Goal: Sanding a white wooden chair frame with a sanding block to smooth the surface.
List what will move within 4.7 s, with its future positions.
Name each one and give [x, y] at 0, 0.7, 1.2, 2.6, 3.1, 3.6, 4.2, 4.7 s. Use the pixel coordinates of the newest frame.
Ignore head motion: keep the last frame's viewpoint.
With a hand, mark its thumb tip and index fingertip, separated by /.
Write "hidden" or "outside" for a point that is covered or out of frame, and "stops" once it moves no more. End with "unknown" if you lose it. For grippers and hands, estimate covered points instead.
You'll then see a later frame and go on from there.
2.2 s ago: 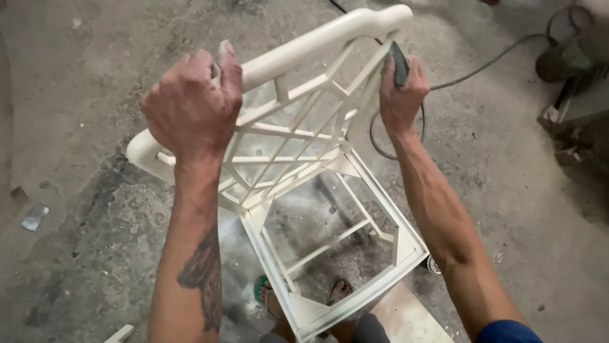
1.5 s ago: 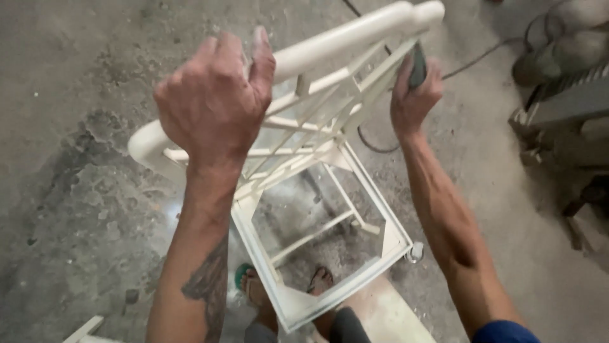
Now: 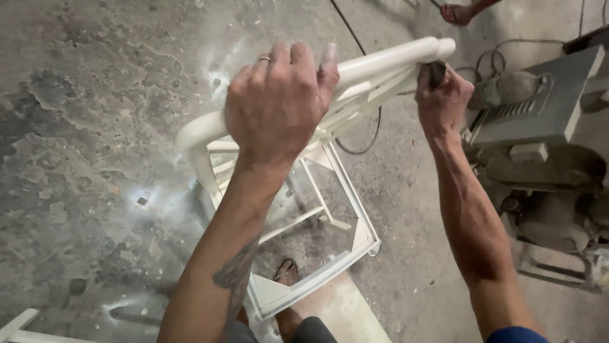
white wooden lattice-back chair frame: [300, 167] [299, 175] [299, 175] [293, 166] [294, 164] [283, 168] stops
dark gray sanding block: [436, 73] [418, 83] [415, 83] [424, 86] [401, 140] [424, 196] [413, 119] [438, 78]
left hand: [334, 44]/[300, 76] [332, 49]/[299, 80] [329, 47]/[297, 79] [326, 65]/[299, 89] [372, 112]/[369, 110] [438, 203]/[428, 198] [427, 125]/[430, 135] [445, 88]/[450, 104]
right hand: [429, 64]/[435, 89] [403, 70]/[394, 84] [401, 69]/[394, 85] [424, 71]/[404, 98] [401, 133]/[389, 148] [422, 190]/[406, 198] [440, 178]/[435, 175] [521, 23]/[488, 48]

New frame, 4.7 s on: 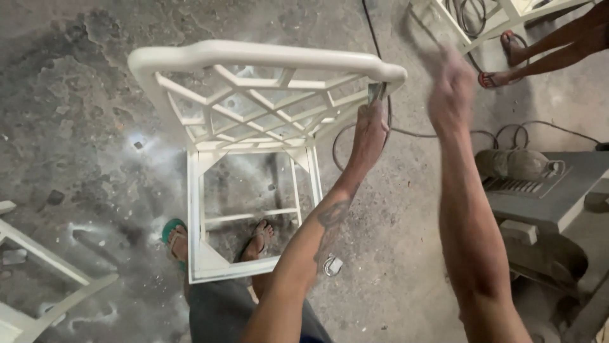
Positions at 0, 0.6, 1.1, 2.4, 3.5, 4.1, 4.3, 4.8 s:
white wooden lattice-back chair frame: [255, 145] [252, 146] [254, 143] [246, 145] [242, 144] [241, 139] [241, 159] [242, 214]
dark gray sanding block: [376, 93] [376, 86] [380, 87] [327, 226] [325, 213] stops
left hand: [378, 103]/[383, 120] [376, 93]/[388, 109] [371, 95]/[385, 115] [387, 110]/[385, 86] [239, 245]/[231, 247] [238, 247]/[225, 248] [241, 246]/[228, 249] [241, 243]/[231, 246]
right hand: [443, 62]/[420, 79] [400, 23]/[366, 28] [404, 24]/[373, 24] [326, 226]/[330, 228] [325, 213]/[332, 206] [321, 217]/[327, 210] [322, 214]/[331, 206] [320, 213]/[327, 205]

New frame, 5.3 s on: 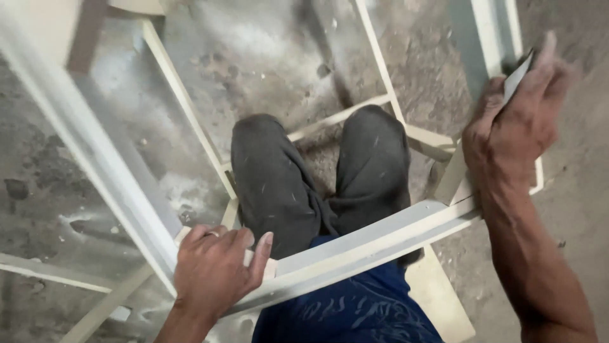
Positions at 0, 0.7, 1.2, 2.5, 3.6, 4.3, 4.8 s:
white wooden lattice-back chair frame: [304, 124] outside hidden hidden hidden hidden hidden
dark gray sanding block: [516, 78] [517, 74] outside hidden hidden hidden hidden
left hand: [268, 233]/[242, 255] [235, 155]/[236, 157] unknown
right hand: [503, 82]/[556, 33] [505, 85]/[558, 28] outside unknown

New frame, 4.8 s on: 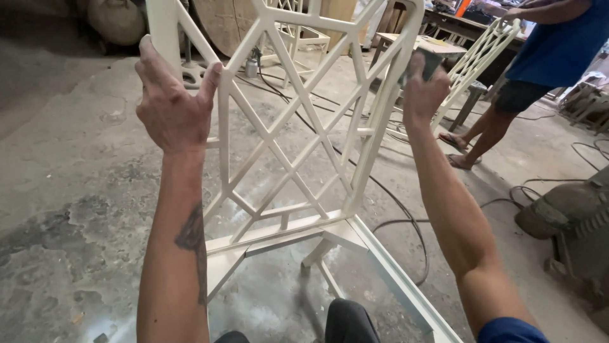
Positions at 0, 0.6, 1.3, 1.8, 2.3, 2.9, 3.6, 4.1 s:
white wooden lattice-back chair frame: [285, 202] [296, 194] [298, 192] [300, 191] [305, 189] stops
dark gray sanding block: [424, 64] [403, 54] [401, 62] [400, 70] [395, 60] [393, 59] [397, 56] [401, 60]
right hand: [420, 51]/[416, 62] [400, 54]/[399, 63] unknown

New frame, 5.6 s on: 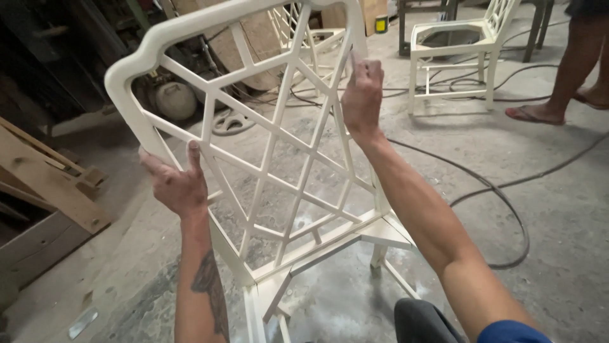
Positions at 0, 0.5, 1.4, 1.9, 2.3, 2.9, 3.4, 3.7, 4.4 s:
white wooden lattice-back chair frame: [304, 214] [299, 214] [287, 229] [285, 230] [285, 228] [284, 232] [285, 232] [282, 234] [293, 238]
dark gray sanding block: [354, 61] [353, 45] [366, 41] [368, 52] [363, 35] [369, 32] [374, 28] [378, 104] [381, 163]
right hand: [356, 72]/[350, 50] [348, 41]/[347, 31] [353, 41]/[360, 34] [358, 43]/[360, 43] [356, 39]/[356, 45] [358, 33]/[359, 31] [363, 34]/[368, 31] [368, 99]/[372, 94] [374, 157]/[377, 157]

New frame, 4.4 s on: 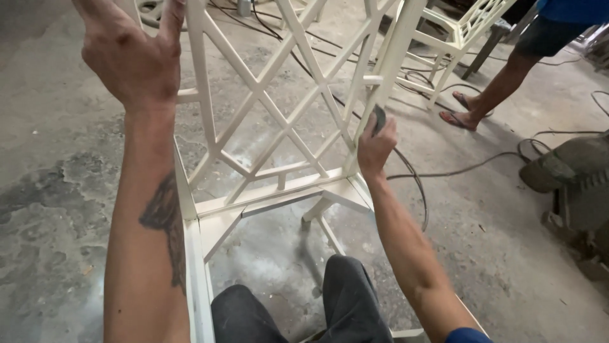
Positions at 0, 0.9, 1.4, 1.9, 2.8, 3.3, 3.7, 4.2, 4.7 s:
white wooden lattice-back chair frame: [278, 171] [283, 176] [284, 178] [299, 172] [295, 150] [289, 162] [278, 173] [274, 178] [274, 181]
dark gray sanding block: [379, 119] [378, 126] [380, 127] [385, 123] [423, 58] outside outside outside outside
right hand: [375, 110]/[377, 111] [375, 117]/[372, 123] [376, 118]/[375, 126] [385, 117]/[383, 124] [422, 52]/[419, 59] [417, 1]/[417, 0] outside outside outside

